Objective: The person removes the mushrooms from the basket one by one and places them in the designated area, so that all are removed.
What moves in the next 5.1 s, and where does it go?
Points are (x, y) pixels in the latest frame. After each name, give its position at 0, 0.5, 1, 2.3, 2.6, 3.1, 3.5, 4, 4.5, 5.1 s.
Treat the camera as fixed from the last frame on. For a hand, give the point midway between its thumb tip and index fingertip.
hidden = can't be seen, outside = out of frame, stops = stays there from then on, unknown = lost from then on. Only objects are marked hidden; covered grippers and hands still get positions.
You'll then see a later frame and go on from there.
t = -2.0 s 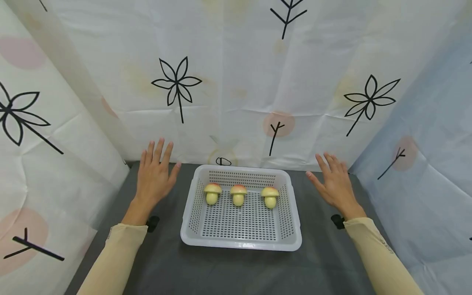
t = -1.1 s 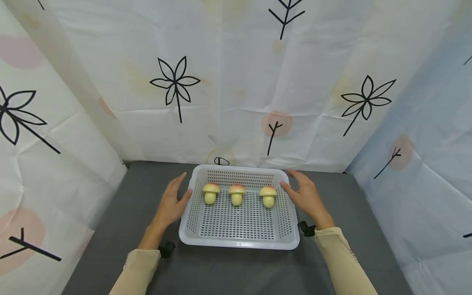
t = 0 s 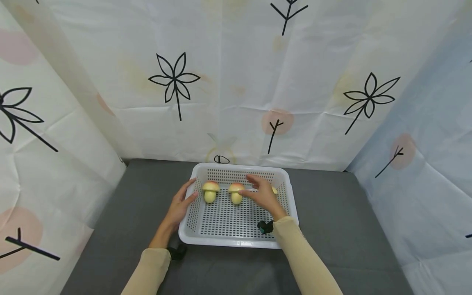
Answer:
yellow toy mushroom: (237, 193) (237, 193) (237, 193) (237, 197) (235, 192) (239, 189) (246, 184) (266, 178) (286, 176) (315, 176)
right hand: (241, 184) (235, 187) (233, 191) (233, 196) (233, 191) (237, 188) (245, 184) (266, 178) (289, 177) (318, 177)

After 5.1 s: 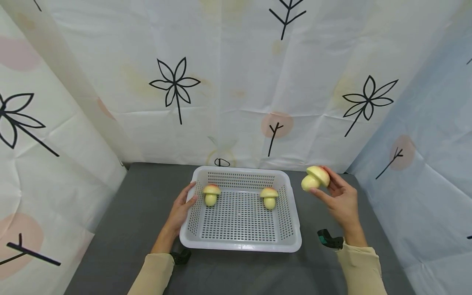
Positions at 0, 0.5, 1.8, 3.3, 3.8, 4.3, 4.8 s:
yellow toy mushroom: (315, 178) (321, 189) (312, 204) stops
right hand: (318, 179) (324, 188) (314, 203) (316, 199) (314, 190) (302, 184) (284, 178)

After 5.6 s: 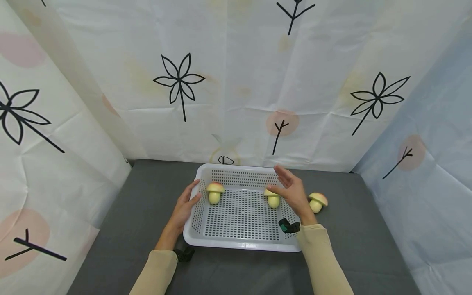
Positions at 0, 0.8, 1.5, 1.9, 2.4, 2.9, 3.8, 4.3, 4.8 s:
yellow toy mushroom: (273, 197) (273, 197) (271, 195) (268, 195) (267, 196) (265, 203) (262, 200) (264, 195) (271, 189)
right hand: (272, 177) (267, 186) (265, 192) (264, 194) (263, 197) (262, 205) (257, 201) (261, 193) (268, 189)

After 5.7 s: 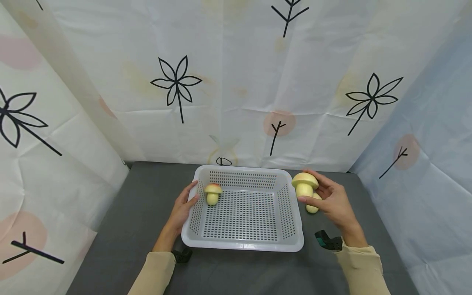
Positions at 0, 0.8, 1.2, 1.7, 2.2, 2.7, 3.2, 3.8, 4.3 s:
yellow toy mushroom: (305, 185) (330, 192) (336, 197) (337, 205) (331, 208) stops
right hand: (304, 186) (329, 189) (336, 195) (338, 203) (335, 208) (335, 207) (335, 205) (335, 197) (324, 189)

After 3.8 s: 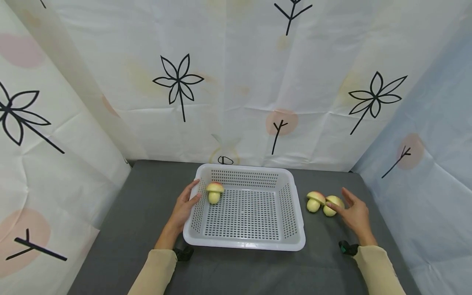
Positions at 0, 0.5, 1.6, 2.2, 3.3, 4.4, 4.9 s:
right hand: (337, 196) (326, 188) (287, 183) (265, 182) (225, 184) (211, 192) (210, 194)

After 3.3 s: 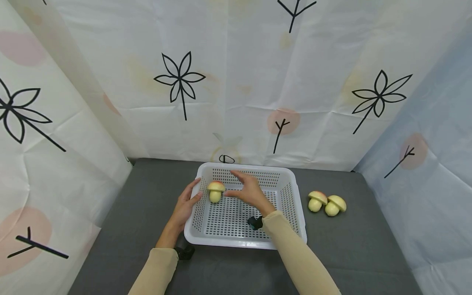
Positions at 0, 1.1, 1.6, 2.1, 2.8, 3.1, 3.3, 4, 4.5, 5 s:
yellow toy mushroom: (215, 192) (216, 191) (215, 193) (215, 194) (216, 193) (218, 190) (220, 188) (226, 184) (230, 182) (241, 181)
right hand: (226, 183) (213, 191) (211, 193) (210, 195) (213, 194) (214, 191) (215, 189) (223, 185) (228, 182) (239, 181)

